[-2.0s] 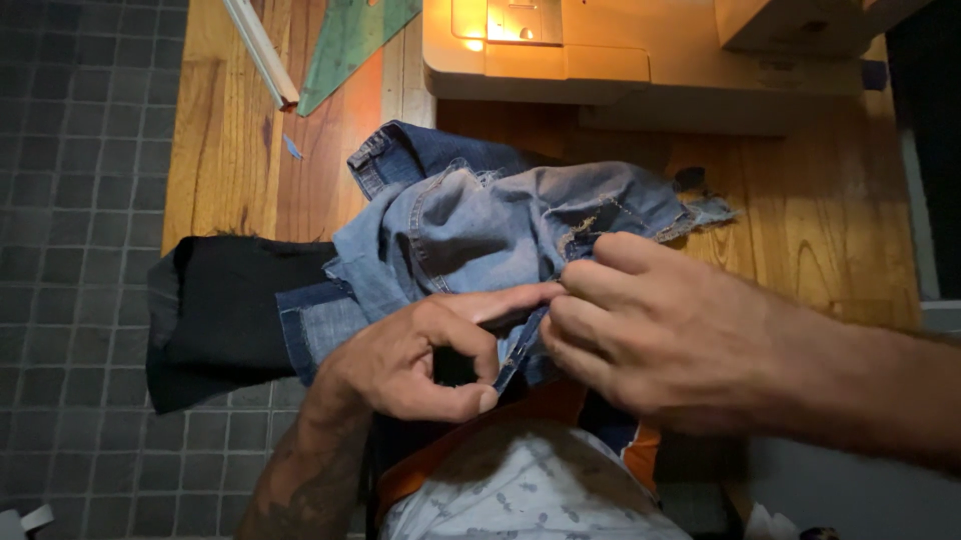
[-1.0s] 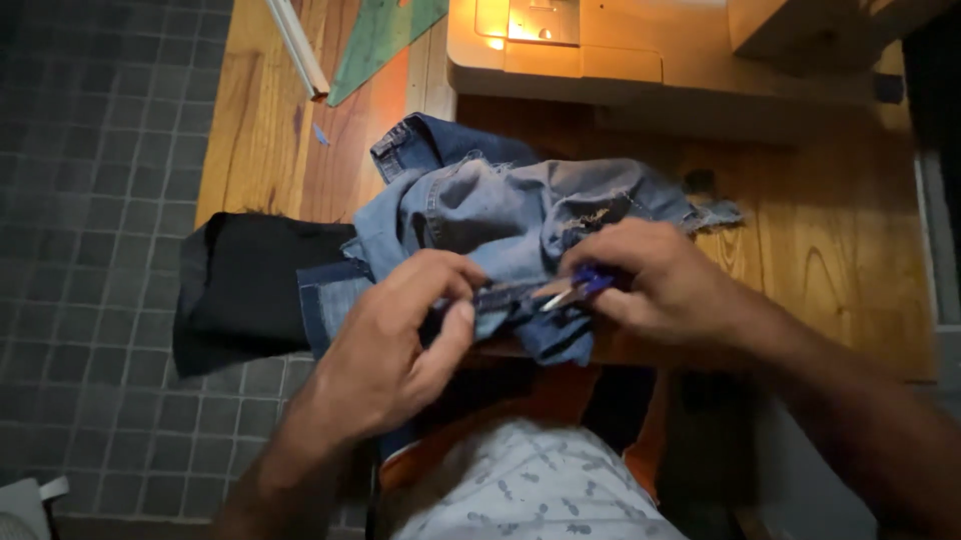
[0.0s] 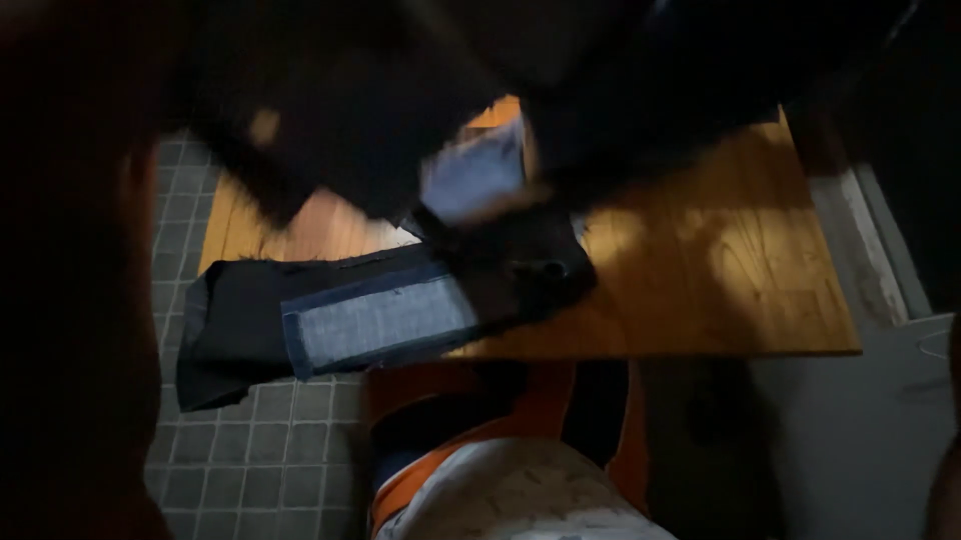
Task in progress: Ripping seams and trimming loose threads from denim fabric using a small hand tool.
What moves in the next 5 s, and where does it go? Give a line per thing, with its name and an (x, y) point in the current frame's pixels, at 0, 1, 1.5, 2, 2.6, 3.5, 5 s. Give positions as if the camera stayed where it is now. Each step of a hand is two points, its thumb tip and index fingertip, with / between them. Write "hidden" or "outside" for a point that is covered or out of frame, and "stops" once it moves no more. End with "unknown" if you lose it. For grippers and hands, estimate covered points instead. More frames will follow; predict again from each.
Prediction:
frayed blue denim garment: (480, 83) (527, 238) (465, 254) (473, 249) (472, 261) (474, 266) (479, 268)
purple-handled thread snips: (608, 186) (555, 310) (541, 277) (609, 346) (595, 370) hidden hidden
right hand: (708, 131)/(718, 106) (580, 309)/(570, 278) (538, 286)/(504, 249) (604, 354)/(588, 354) (601, 389)/(580, 368) (590, 366)/(565, 331) (599, 365)/(566, 337)

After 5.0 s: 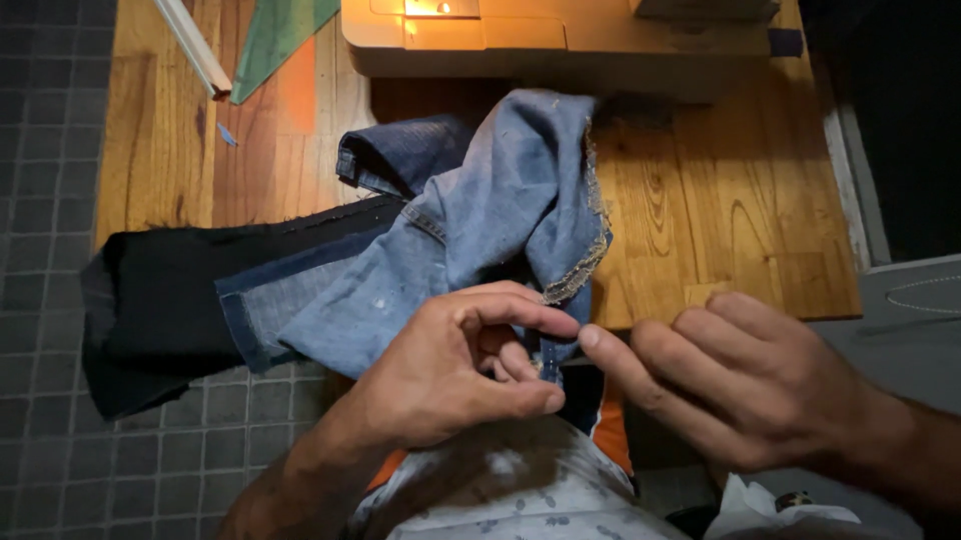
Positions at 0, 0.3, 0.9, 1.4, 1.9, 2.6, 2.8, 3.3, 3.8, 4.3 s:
left hand: (564, 403)/(572, 336) (566, 404)/(577, 339) (567, 408)/(580, 335) (569, 409)/(585, 340) (566, 417)/(586, 337) (558, 421)/(579, 337) (561, 422)/(581, 336) (568, 421)/(593, 342) (565, 425)/(595, 345) (562, 430)/(591, 342)
right hand: (630, 369)/(590, 335) (627, 380)/(597, 339) (643, 374)/(601, 337) (627, 382)/(594, 345) (623, 414)/(577, 347) (622, 416)/(569, 340) (616, 407)/(569, 340) (603, 413)/(565, 345) (603, 413)/(563, 349) (613, 412)/(579, 345)

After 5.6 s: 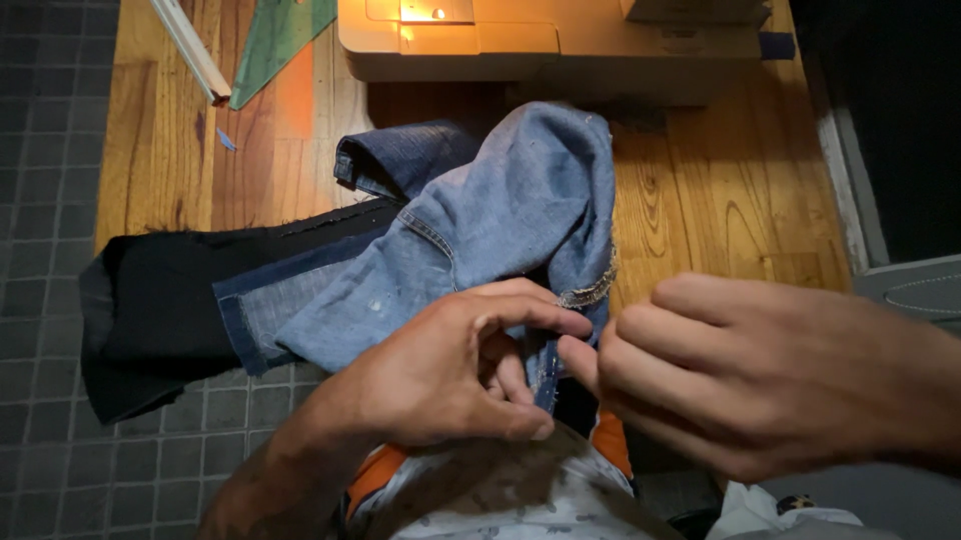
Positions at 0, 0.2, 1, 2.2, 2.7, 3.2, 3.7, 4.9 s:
left hand: (554, 429)/(589, 337) (555, 431)/(589, 335) (553, 427)/(588, 340) (550, 422)/(584, 357) (544, 417)/(574, 370) (553, 426)/(591, 339) (558, 430)/(600, 340) (549, 409)/(576, 288)
right hand: (615, 414)/(574, 350) (602, 413)/(563, 349) (601, 403)/(566, 336) (583, 397)/(597, 357) (588, 405)/(595, 360) (611, 400)/(576, 344) (599, 411)/(571, 357) (599, 370)/(594, 323)

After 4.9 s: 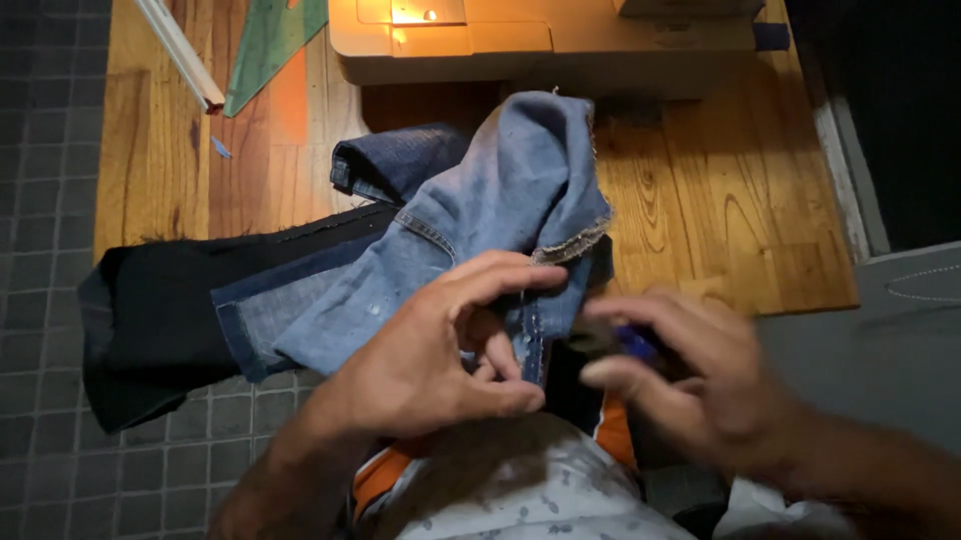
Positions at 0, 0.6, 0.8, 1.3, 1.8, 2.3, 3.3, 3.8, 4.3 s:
frayed blue denim garment: (473, 233) (493, 213) (524, 247) (466, 249) (438, 258) (429, 244) (440, 275) (437, 271) (433, 269)
purple-handled thread snips: (623, 342) (590, 370) (578, 366) (613, 414) (581, 463) (514, 514) (633, 388) (594, 351) (589, 348)
left hand: (545, 408)/(569, 286) (550, 250)/(553, 230) (500, 168)/(517, 127) outside (381, 230)/(326, 189) (461, 321)/(489, 275) (566, 377)/(555, 360) (560, 397)/(569, 328) (568, 394)/(576, 328)
right hand: (595, 367)/(589, 321) (551, 371)/(549, 373) (551, 380)/(544, 385) (584, 418)/(611, 431) (534, 463)/(545, 462) (516, 501)/(501, 492) (649, 405)/(628, 354) (635, 360)/(612, 323) (632, 364)/(608, 321)

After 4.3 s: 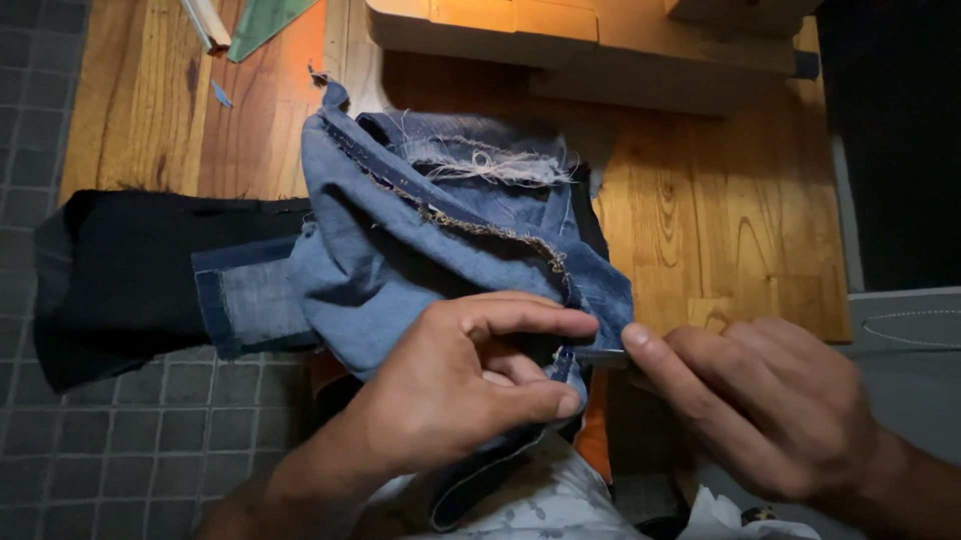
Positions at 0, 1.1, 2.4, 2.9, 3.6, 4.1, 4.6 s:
frayed blue denim garment: (451, 255) (459, 263) (468, 264) stops
purple-handled thread snips: (611, 357) (612, 373) (621, 374) (614, 374) (631, 378) stops
left hand: (583, 403)/(595, 334) (588, 408)/(611, 338) (599, 421)/(621, 344) (601, 424)/(630, 347) (601, 426)/(625, 345) (603, 427)/(626, 345) (594, 431)/(624, 347)
right hand: (655, 378)/(636, 332) (658, 404)/(628, 353) (680, 405)/(639, 353) (660, 413)/(633, 360) (692, 412)/(652, 359) (686, 406)/(652, 359) (683, 404)/(645, 358)

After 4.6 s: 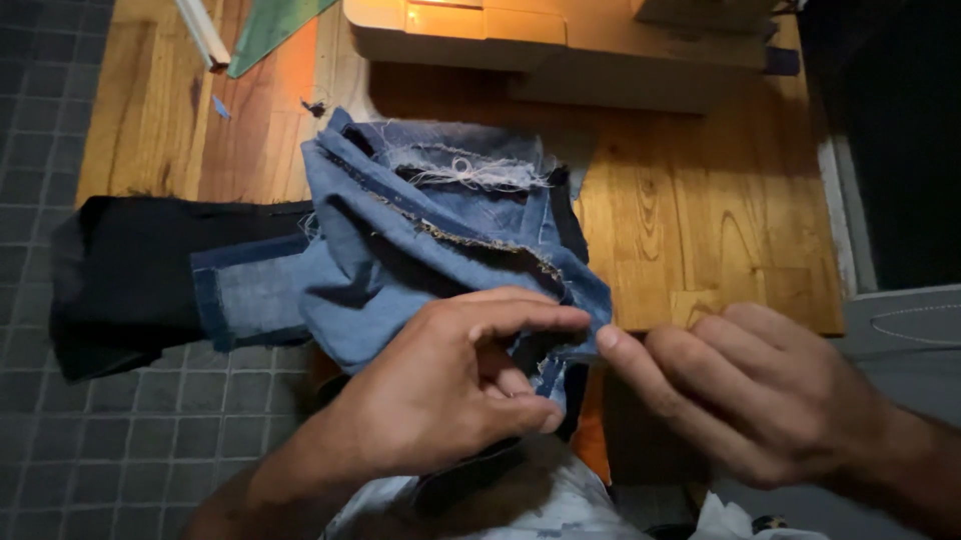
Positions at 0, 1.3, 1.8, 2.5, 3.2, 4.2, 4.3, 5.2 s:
purple-handled thread snips: (589, 357) (593, 361) (595, 355) (598, 351) (588, 354) (601, 356) (602, 355) (609, 341)
left hand: (562, 411)/(592, 330) (562, 411)/(595, 322) (564, 409)/(594, 320) (570, 406)/(601, 313) (567, 410)/(605, 318) (565, 418)/(603, 315) (564, 416)/(600, 313) (542, 409)/(577, 286)
right hand: (645, 381)/(607, 337) (651, 376)/(613, 338) (656, 379)/(614, 335) (650, 366)/(619, 330) (627, 375)/(605, 336) (657, 369)/(620, 331) (660, 381)/(621, 333) (641, 350)/(636, 315)

